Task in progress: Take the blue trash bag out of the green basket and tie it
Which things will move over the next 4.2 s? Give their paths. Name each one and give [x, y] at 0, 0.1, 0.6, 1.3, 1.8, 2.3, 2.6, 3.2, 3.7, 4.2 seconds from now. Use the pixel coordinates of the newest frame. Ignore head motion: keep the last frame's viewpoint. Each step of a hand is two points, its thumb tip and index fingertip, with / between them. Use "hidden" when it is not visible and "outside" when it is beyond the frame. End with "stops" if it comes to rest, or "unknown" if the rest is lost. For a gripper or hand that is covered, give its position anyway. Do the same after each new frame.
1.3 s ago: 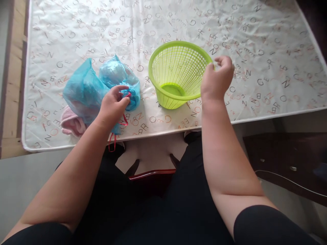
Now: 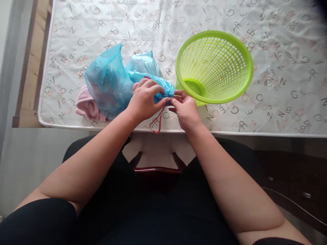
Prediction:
left hand: [165, 99]/[163, 95] [166, 101]/[163, 98] [163, 99]/[160, 100] [162, 101]/[160, 101] [161, 95]/[157, 100] [163, 96]/[162, 96] [165, 96]/[163, 97] [163, 99]/[164, 100] [164, 98]/[163, 101] [162, 95]/[161, 99]
right hand: [166, 94]/[171, 94] [166, 93]/[171, 94] [164, 92]/[169, 93] [166, 101]/[163, 100] [166, 100]/[166, 102] [165, 95]/[166, 99] [165, 94]/[166, 98] [163, 97]/[165, 99] [164, 100]/[163, 100] [165, 97]/[163, 99]

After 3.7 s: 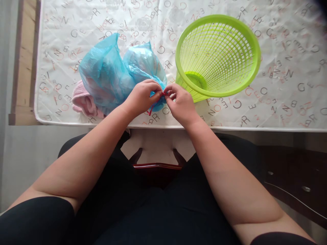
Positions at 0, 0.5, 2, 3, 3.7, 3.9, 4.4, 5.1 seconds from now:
left hand: [162, 92]/[162, 96] [161, 89]/[160, 93] [148, 72]/[144, 77] [147, 87]/[144, 88] [144, 87]/[140, 87] [143, 85]/[138, 85] [135, 59]/[125, 70] [163, 95]/[163, 92]
right hand: [163, 94]/[162, 94] [163, 91]/[162, 94] [165, 96]/[170, 97] [170, 81]/[177, 88] [173, 83]/[179, 92] [173, 82]/[180, 91] [179, 76]/[184, 89] [169, 90]/[170, 81]

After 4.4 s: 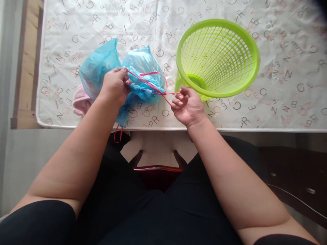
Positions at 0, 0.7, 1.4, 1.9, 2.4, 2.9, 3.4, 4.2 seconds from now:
left hand: [134, 63]/[125, 73] [163, 98]/[163, 95] [163, 97]/[160, 95] [161, 79]/[162, 92] [162, 95]/[159, 95] [160, 98]/[159, 99] [159, 100]/[159, 100] [158, 88]/[157, 91]
right hand: [178, 79]/[183, 92] [169, 93]/[170, 84] [159, 93]/[165, 94] [163, 89]/[168, 93] [165, 90]/[167, 93] [164, 96]/[162, 97] [167, 94]/[169, 96] [168, 86]/[169, 98]

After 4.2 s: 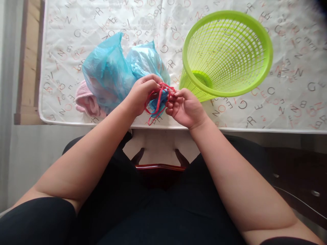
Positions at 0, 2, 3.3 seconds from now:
left hand: [162, 85]/[161, 88] [99, 34]/[111, 62] [157, 85]/[155, 85]
right hand: [174, 83]/[173, 96] [178, 96]/[182, 95] [161, 106]/[160, 103]

